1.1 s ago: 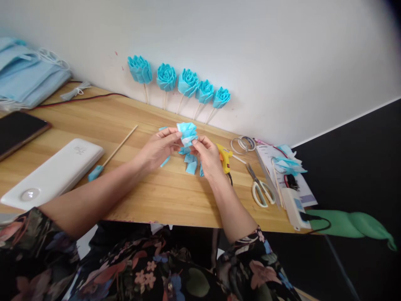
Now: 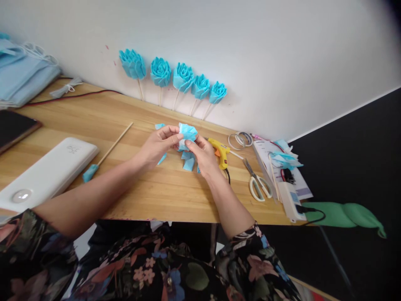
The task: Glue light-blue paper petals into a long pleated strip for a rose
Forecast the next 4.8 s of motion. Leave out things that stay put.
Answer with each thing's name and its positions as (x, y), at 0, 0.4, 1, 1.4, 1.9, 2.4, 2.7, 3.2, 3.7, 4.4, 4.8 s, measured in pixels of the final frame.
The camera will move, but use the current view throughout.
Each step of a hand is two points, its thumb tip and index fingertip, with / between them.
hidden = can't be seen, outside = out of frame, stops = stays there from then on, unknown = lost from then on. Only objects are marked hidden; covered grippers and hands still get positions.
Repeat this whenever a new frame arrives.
light-blue pleated petal strip: (188, 134) (187, 134) (184, 132) (186, 134) (186, 133) (184, 139) (182, 129) stops
right hand: (184, 139)/(185, 139) (184, 140)/(184, 140) (187, 139)/(188, 142) (186, 139)/(191, 146) (189, 139)/(186, 139) (186, 142)/(187, 145) (187, 141)/(186, 148) (185, 142)/(186, 137) (190, 138)/(185, 140) stops

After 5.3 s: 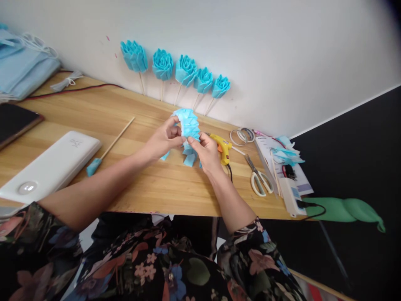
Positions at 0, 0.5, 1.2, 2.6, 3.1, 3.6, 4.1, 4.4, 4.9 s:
light-blue pleated petal strip: (189, 122) (184, 119) (180, 120) (170, 110) stops
left hand: (190, 141)/(188, 123) (186, 134)/(183, 121) (180, 131)/(177, 119) (171, 119)/(166, 113) (171, 119)/(165, 114) (171, 119)/(165, 112) (172, 120)/(167, 114) stops
right hand: (187, 136)/(188, 138) (191, 133)/(190, 139) (202, 128)/(196, 131) (204, 130)/(200, 138) (198, 131)/(198, 147) (195, 134)/(193, 139) stops

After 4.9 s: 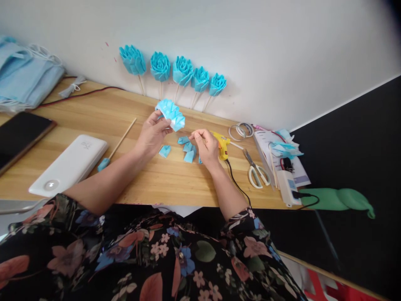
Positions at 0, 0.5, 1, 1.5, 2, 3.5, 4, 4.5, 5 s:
light-blue pleated petal strip: (171, 113) (172, 114) (171, 114) (171, 114) (171, 115) (168, 115) (169, 114) (175, 116) (179, 120)
left hand: (172, 120)/(168, 113) (174, 121)/(170, 114) (173, 119)/(169, 115) (174, 120)/(169, 116) (173, 120)/(168, 116) (170, 121)/(166, 116) (171, 120)/(167, 117) (177, 124)/(173, 119) (182, 126)/(180, 121)
right hand: (195, 133)/(191, 137) (191, 134)/(189, 136) (192, 135)/(192, 134) (192, 134)/(190, 130) (193, 134)/(186, 127) (219, 126)/(218, 112) (268, 198)/(268, 189) (244, 166)/(237, 163) (224, 151)/(225, 151)

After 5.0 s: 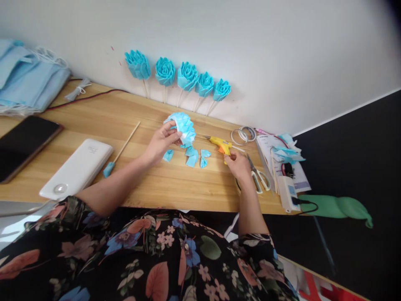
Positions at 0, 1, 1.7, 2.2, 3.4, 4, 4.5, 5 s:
light-blue pleated petal strip: (183, 126) (189, 128) (178, 121) (176, 120) stops
yellow hot glue gun: (222, 145) (212, 129) (214, 130) (206, 141) (209, 138) (210, 139) (237, 144) (222, 150)
left hand: (185, 133)/(183, 127) (190, 139)/(188, 131) (180, 131)/(176, 121) (178, 128)/(173, 120) (177, 128)/(173, 118) (177, 127)/(173, 116) (178, 124)/(173, 117) (174, 123)/(169, 115)
right hand: (225, 155)/(227, 155) (196, 138)/(201, 133) (206, 137)/(203, 137) (202, 150)/(198, 155) (204, 146)/(205, 156) (203, 145)/(203, 149) (230, 138)/(229, 147) unknown

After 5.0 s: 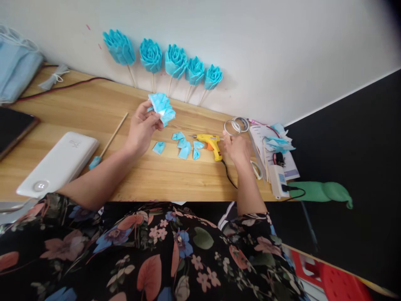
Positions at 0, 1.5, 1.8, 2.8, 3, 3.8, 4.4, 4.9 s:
light-blue pleated petal strip: (162, 108) (173, 115) (174, 115) (178, 118) (179, 118) (180, 120) (186, 120) (186, 119)
folded light-blue paper petal: (159, 147) (178, 132) (179, 132) (179, 135) (179, 135) (178, 136) hidden hidden
left hand: (162, 113)/(157, 104) (173, 124)/(169, 111) (174, 125)/(171, 112) (177, 132)/(173, 114) (178, 132)/(175, 115) (177, 131)/(176, 114) (176, 123)/(177, 124) (180, 131)/(175, 136)

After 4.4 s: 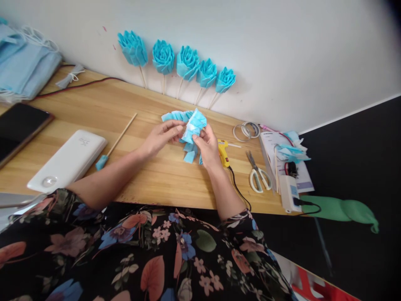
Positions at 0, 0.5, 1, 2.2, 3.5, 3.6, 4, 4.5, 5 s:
light-blue pleated petal strip: (194, 123) (194, 123) (190, 124) (187, 122) (190, 126) (191, 126) (192, 127) (184, 126) (184, 128)
left hand: (184, 127)/(185, 127) (188, 135)/(182, 139) (188, 136)/(182, 138) (185, 134)/(181, 136) (187, 137)/(178, 141) (187, 137)/(178, 142) (186, 130)/(178, 140) (185, 130)/(184, 128) (184, 127)/(185, 122)
right hand: (191, 131)/(192, 122) (190, 130)/(191, 119) (186, 133)/(185, 126) (187, 135)/(189, 126) (186, 135)/(187, 134) (186, 135)/(187, 134) (187, 135)/(188, 133) (183, 138)/(181, 131) (203, 125)/(194, 122)

